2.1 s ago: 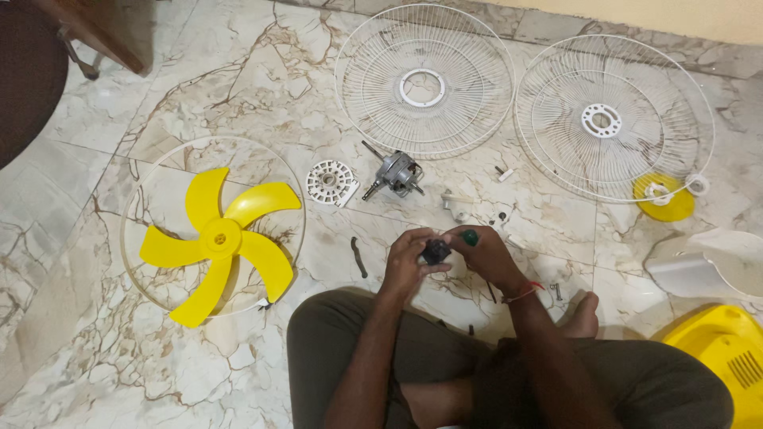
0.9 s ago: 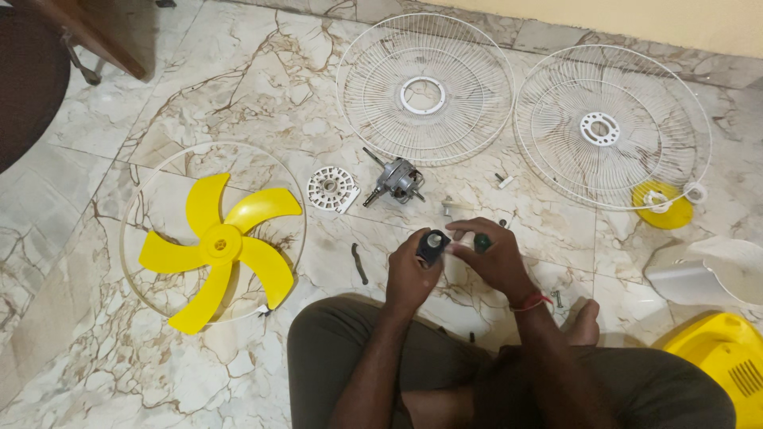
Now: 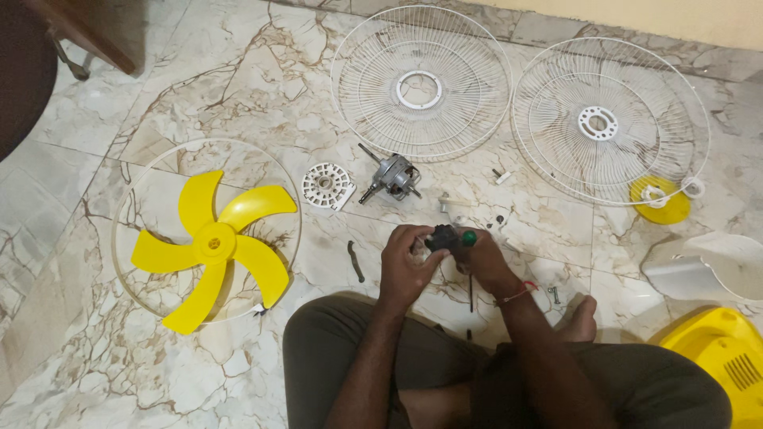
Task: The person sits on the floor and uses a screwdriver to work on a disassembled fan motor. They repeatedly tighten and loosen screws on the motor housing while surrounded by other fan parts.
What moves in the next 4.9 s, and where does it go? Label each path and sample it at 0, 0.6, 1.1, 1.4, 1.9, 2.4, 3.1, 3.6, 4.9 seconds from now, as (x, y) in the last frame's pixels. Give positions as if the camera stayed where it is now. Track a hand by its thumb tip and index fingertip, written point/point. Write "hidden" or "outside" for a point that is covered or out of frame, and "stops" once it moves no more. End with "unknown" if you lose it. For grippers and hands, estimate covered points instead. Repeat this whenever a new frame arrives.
black plastic gearbox housing: (444, 240) (436, 233) (429, 220) (391, 226) (406, 260) (403, 263) hidden hidden (399, 294)
small metal shaft with white gear: hidden hidden (435, 236) (437, 244) (436, 250) (439, 249) (426, 250) (429, 245) (447, 287)
left hand: (447, 254)/(432, 230) (438, 246)/(425, 221) (420, 234)/(407, 216) (369, 224)/(382, 220) (399, 252)/(394, 248) (400, 257)/(391, 251) (438, 258)/(430, 232) (425, 246)/(421, 229) (425, 287)/(434, 275)
right hand: (448, 244)/(447, 244) (443, 249)/(446, 249) (438, 242)/(437, 242) (446, 239)/(442, 236) (456, 244)/(451, 240) (454, 247)/(450, 243) (447, 248)/(441, 246) (447, 245)/(442, 242) (469, 274)/(465, 269)

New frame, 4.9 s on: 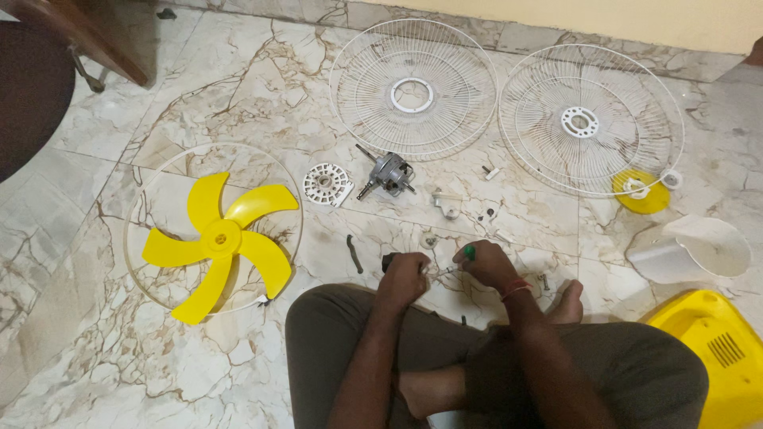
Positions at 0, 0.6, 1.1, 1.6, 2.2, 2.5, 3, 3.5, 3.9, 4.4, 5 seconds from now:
green-handled screwdriver: (469, 255) (475, 255) (496, 260) (458, 269) (458, 263) (461, 263) (479, 244) (514, 229) (497, 238) (491, 237) (467, 250)
grey metal fan motor: (391, 173) (391, 173) (391, 173) (391, 173) (391, 173) (391, 173) (391, 173) (391, 173) (380, 186) (393, 186) (432, 239)
small metal shaft with white gear: (439, 272) (432, 274) (432, 274) (432, 274) (436, 253) (432, 253) (432, 253) (432, 253) (432, 253) (432, 253) hidden
left hand: (419, 277)/(428, 265) (424, 267)/(428, 257) (401, 250)/(403, 236) (407, 257)/(410, 243) (433, 265)/(435, 260) (421, 262)/(423, 247) (423, 258)/(422, 250) (400, 215)/(377, 189) (386, 212)/(360, 166) (409, 211)/(380, 173) (423, 268)/(386, 220)
right hand: (461, 264)/(457, 261) (460, 257)/(465, 255) (476, 261)/(478, 251) (450, 265)/(444, 263) (448, 261)/(446, 261) (456, 265)/(452, 262) (461, 247)/(464, 240) (504, 221)/(499, 215) (483, 231)/(482, 229) (475, 232)/(473, 228) (436, 257)/(435, 225)

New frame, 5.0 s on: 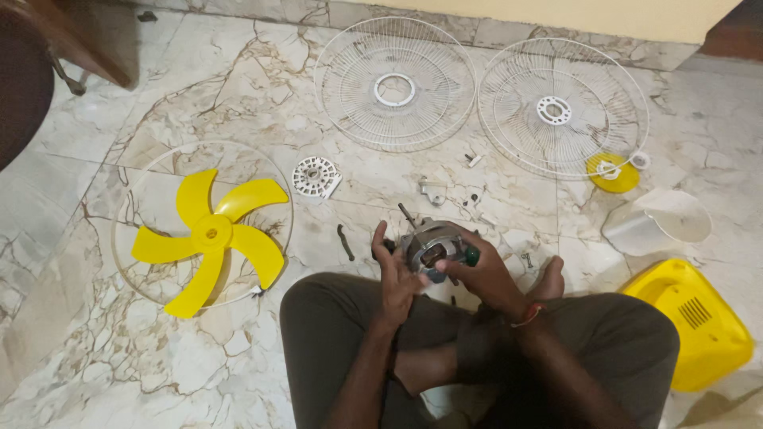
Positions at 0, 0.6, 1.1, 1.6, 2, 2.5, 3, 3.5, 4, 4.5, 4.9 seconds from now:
green-handled screwdriver: (471, 256) (464, 263) (508, 239) (494, 250) (492, 251) (483, 256) (488, 257) (491, 249) stops
grey metal fan motor: (434, 249) (422, 272) (412, 269) (429, 281) (426, 280) (422, 278) (436, 287) (434, 285) (435, 286) (435, 284) (431, 281)
left hand: (425, 275)/(386, 224) (392, 245)/(432, 246) (377, 255)/(428, 242) (403, 267)/(443, 250) (401, 265)/(441, 249) (397, 263)/(434, 249) (417, 267)/(451, 265) (411, 266)/(449, 258) (412, 264)/(450, 260) (411, 265)/(448, 259) (406, 261)/(444, 260)
right hand: (438, 263)/(437, 229) (439, 270)/(441, 254) (526, 234)/(525, 211) (516, 249)/(534, 228) (514, 247)/(537, 229) (499, 260)/(526, 242) (515, 253)/(521, 228) (525, 248)/(553, 233) (533, 252)/(549, 231) (538, 247)/(550, 236) (532, 243)/(547, 232)

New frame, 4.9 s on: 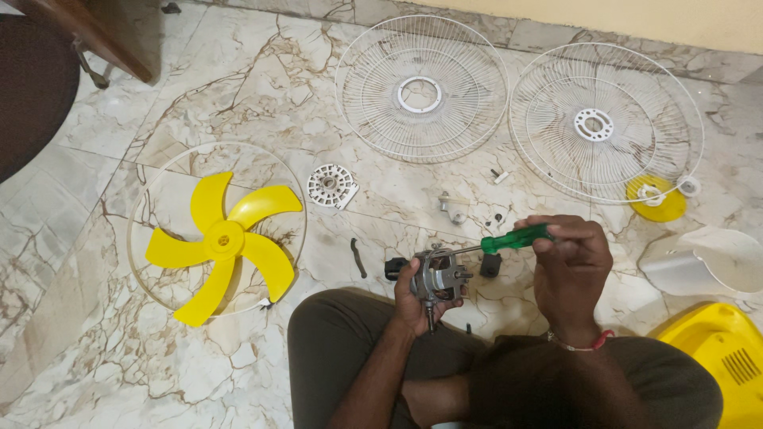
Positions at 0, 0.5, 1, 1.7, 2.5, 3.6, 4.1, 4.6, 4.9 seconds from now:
right hand: (538, 240)/(553, 229) (538, 240)/(557, 233) (551, 238)/(567, 227) (544, 232)/(566, 224) (556, 236)/(563, 220) (541, 240)/(554, 219) stops

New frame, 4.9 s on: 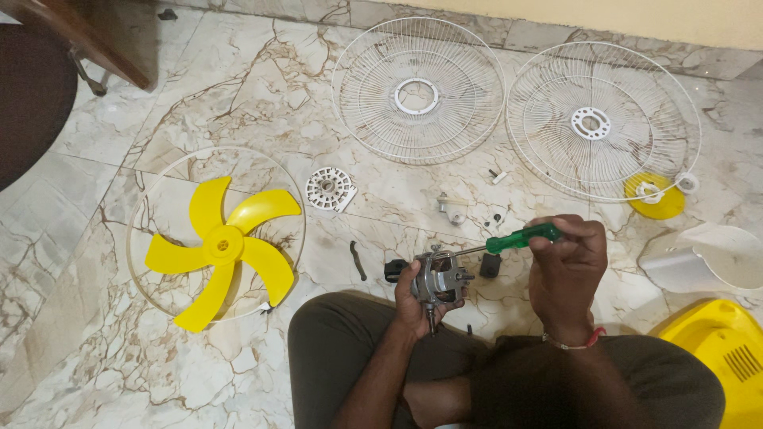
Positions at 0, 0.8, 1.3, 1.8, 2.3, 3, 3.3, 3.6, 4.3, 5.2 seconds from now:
green-handled screwdriver: (497, 244) (497, 241) (499, 239) (499, 238) (499, 239) (501, 237) (540, 248) (522, 263) (478, 268) (482, 266)
left hand: (413, 261)/(448, 260) (415, 262)/(451, 260) (414, 260)/(452, 261) (414, 260)/(452, 261) (415, 259)/(452, 259) (416, 260)/(452, 259) (410, 256)/(446, 253) (421, 261)/(449, 257) (432, 264)/(456, 265) (433, 266)/(457, 263)
right hand: (534, 238)/(558, 228) (543, 238)/(562, 223) (546, 238)/(559, 219) (543, 236)/(563, 218) (541, 238)/(561, 220) (534, 233)/(561, 204) (576, 239)/(609, 221) (494, 260)/(492, 253) (452, 270)/(453, 259) (458, 268)/(457, 261)

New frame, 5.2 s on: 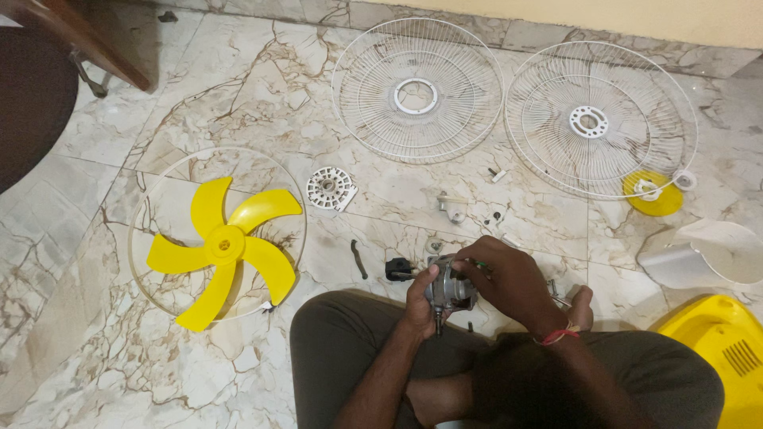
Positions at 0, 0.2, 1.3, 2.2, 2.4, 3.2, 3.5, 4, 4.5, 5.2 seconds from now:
left hand: (433, 266)/(457, 263) (433, 267)/(454, 263) (437, 271)/(443, 250) stops

